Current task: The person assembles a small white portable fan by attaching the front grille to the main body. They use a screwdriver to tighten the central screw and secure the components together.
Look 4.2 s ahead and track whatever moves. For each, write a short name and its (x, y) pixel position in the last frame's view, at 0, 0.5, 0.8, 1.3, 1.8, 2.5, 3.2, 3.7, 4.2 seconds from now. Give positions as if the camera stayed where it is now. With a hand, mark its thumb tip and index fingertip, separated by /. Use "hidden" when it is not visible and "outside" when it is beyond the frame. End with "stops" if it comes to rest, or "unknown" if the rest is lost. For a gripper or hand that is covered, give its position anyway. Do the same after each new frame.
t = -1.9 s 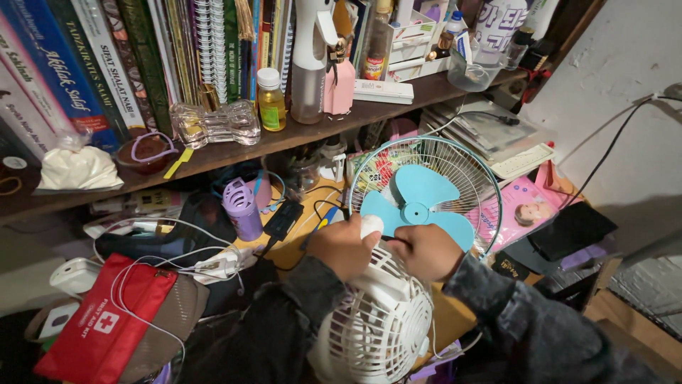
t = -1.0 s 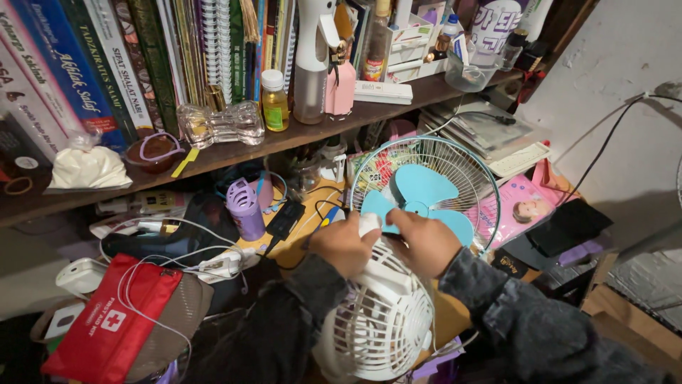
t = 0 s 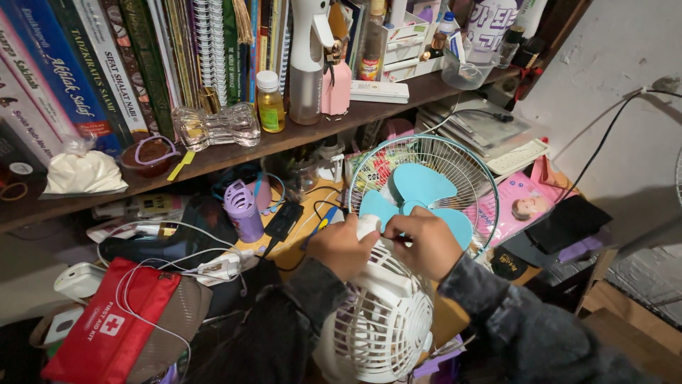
small black and red screwdriver: (399, 239) (390, 237) (395, 238) (391, 238) (390, 239) (388, 249) (381, 242) (391, 248) (385, 243)
left hand: (375, 235)/(356, 228) (374, 233)/(356, 227) (376, 234)/(357, 231) (374, 235)/(354, 232) (371, 235)/(352, 233) (375, 250)/(377, 242) (377, 250)/(370, 232) (368, 248)/(369, 239) (371, 246)/(375, 237)
right hand: (388, 244)/(390, 232) (387, 239)/(390, 236) (385, 242)/(393, 233) (385, 242)/(391, 225) (380, 240)/(382, 228) (421, 202)/(396, 206) (395, 245)/(394, 244) (391, 262)/(393, 239) (403, 255)/(394, 240)

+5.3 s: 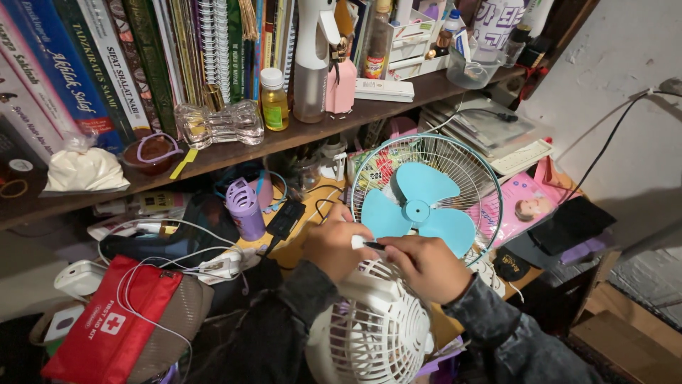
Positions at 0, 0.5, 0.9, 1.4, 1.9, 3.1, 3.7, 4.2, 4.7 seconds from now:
white fan body with rear cage and blades: (375, 324) (375, 323) (380, 321) (399, 296) (378, 326) (325, 243) (333, 221) (367, 257) (419, 288)
white and purple front grille: (315, 339) (316, 336) (318, 316) (332, 247) (330, 262) (264, 261) (281, 236) (299, 251) (350, 261)
small black and red screwdriver: (378, 246) (381, 244) (438, 232) (453, 251) (429, 272) (384, 83) (410, 96) (429, 190) (459, 193)
left hand: (374, 256)/(367, 238) (372, 255)/(359, 220) (364, 256)/(357, 226) (403, 269)/(418, 228) (393, 273)/(404, 252) (319, 208)/(313, 167) (330, 192)/(324, 154) (337, 205)/(330, 162) (348, 258)/(354, 213)
right hand: (391, 254)/(381, 240) (403, 258)/(387, 241) (421, 237)/(411, 239) (439, 248)/(423, 253) (410, 274)/(398, 273) (368, 99)/(362, 95) (393, 90)/(384, 94) (416, 193)/(397, 207) (444, 204)/(456, 212)

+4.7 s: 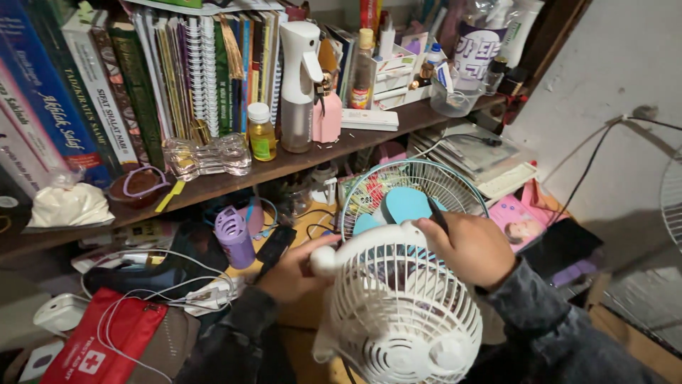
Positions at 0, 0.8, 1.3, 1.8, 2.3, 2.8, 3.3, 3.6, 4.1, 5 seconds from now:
white fan body with rear cage and blades: (403, 311) (404, 339) (390, 325) (359, 293) (353, 289) (352, 326) (344, 338) (350, 343) (336, 348) (343, 317)
white and purple front grille: (335, 286) (331, 306) (330, 306) (317, 252) (311, 248) (320, 279) (353, 266) (355, 275) (343, 296) (348, 242)
small black and red screwdriver: (438, 217) (388, 235) (367, 247) (410, 227) (398, 237) (384, 271) (372, 313) (381, 314) (381, 334) (389, 273)
left hand: (333, 283)/(339, 238) (350, 287)/(347, 281) (359, 281)/(352, 263) (311, 260)/(313, 249) (307, 255)/(303, 251) (339, 255)/(341, 264) (345, 258)/(343, 260) (354, 265)/(349, 267) (357, 287)/(347, 264) (355, 255)/(339, 240)
right hand: (423, 228)/(437, 235) (377, 248)/(391, 239) (369, 257)/(362, 242) (404, 235)/(393, 224) (393, 247)/(383, 240) (391, 279)/(369, 255) (375, 309)/(364, 268) (381, 311)/(367, 277) (387, 314)/(370, 302) (384, 277)/(388, 280)

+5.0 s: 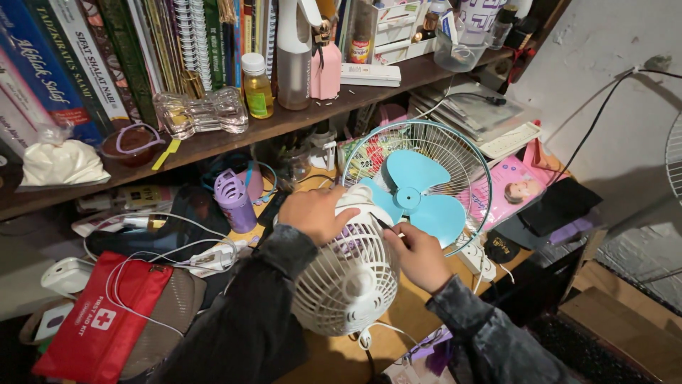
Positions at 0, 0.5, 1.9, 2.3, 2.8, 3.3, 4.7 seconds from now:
white fan body with rear cage and blades: (346, 273) (343, 272) (360, 295) (360, 290) (365, 296) (362, 292) (358, 294)
white and purple front grille: (350, 198) (344, 196) (313, 297) (315, 296) (323, 303) (314, 301) (309, 297)
left hand: (358, 211)/(340, 197) (351, 208)/(334, 194) (364, 237)/(345, 212) (365, 237)/(347, 208) (370, 241)/(353, 214) (367, 239)/(347, 210) (362, 237)/(346, 207)
right hand: (387, 235)/(391, 238) (378, 228)/(384, 230) (395, 238)/(393, 234) (386, 222)/(393, 242) (397, 236)/(396, 234) (381, 226)/(391, 237) (375, 236)/(382, 225)

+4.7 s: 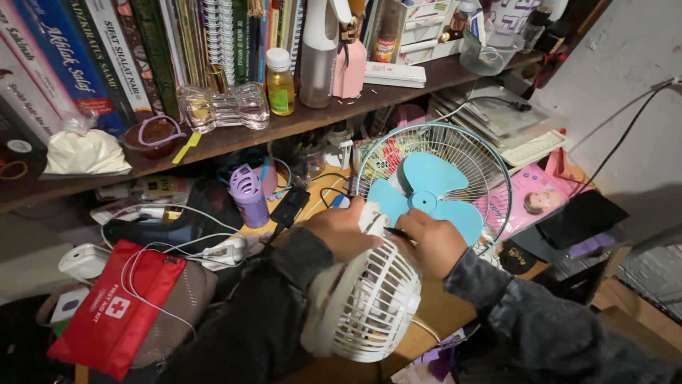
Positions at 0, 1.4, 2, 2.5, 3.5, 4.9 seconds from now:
white fan body with rear cage and blades: (373, 299) (391, 305) (374, 290) (367, 291) (403, 285) (385, 287)
white and purple front grille: (323, 299) (349, 313) (323, 294) (323, 296) (350, 306) (334, 267)
small black and red screwdriver: (397, 233) (412, 241) (398, 227) (390, 241) (436, 288) (439, 250)
left hand: (379, 241)/(364, 209) (403, 246)/(379, 222) (365, 234)/(344, 217) (365, 218)/(351, 219) (411, 236)/(402, 209) (368, 244)/(360, 214)
right hand: (392, 240)/(399, 230) (417, 245)/(419, 232) (386, 234)/(399, 221) (372, 247)/(372, 231) (422, 281)/(421, 271) (417, 270)/(413, 240)

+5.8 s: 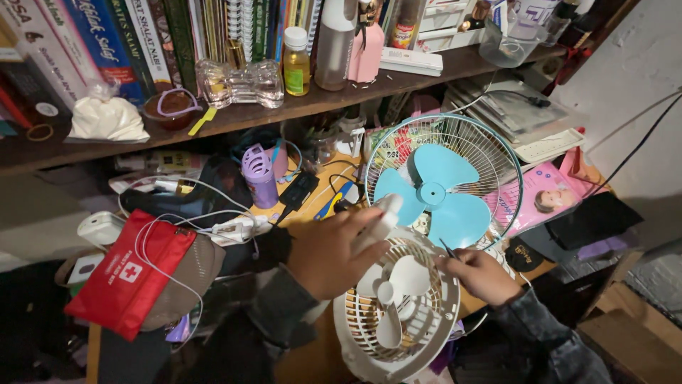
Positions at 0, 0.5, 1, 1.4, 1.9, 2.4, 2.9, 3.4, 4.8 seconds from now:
white fan body with rear cage and blades: (399, 302) (380, 313) (395, 275) (414, 287) (413, 289) (394, 284) (406, 269) stops
white and purple front grille: (373, 229) (305, 257) (279, 252) (301, 223) (296, 202) (280, 218) (335, 172) (403, 186) (400, 174)
small black and red screwdriver: (449, 251) (436, 228) (456, 216) (466, 225) (462, 231) (422, 214) (439, 223) hidden hidden
left hand: (387, 246)/(380, 207) (331, 227)/(322, 194) (298, 215)/(284, 180) (266, 196)/(270, 177) (253, 189)/(254, 164) (207, 208)/(217, 193) (329, 223)/(323, 192) (422, 267)/(445, 254) (400, 241)/(406, 139)
right hand: (441, 260)/(447, 277) (425, 239)/(424, 255) (447, 225)/(432, 229) (459, 231)/(449, 238) (447, 228)/(457, 234) (408, 220)/(405, 212) (444, 205)/(413, 214) (442, 236)/(429, 222) (432, 253)/(417, 225)

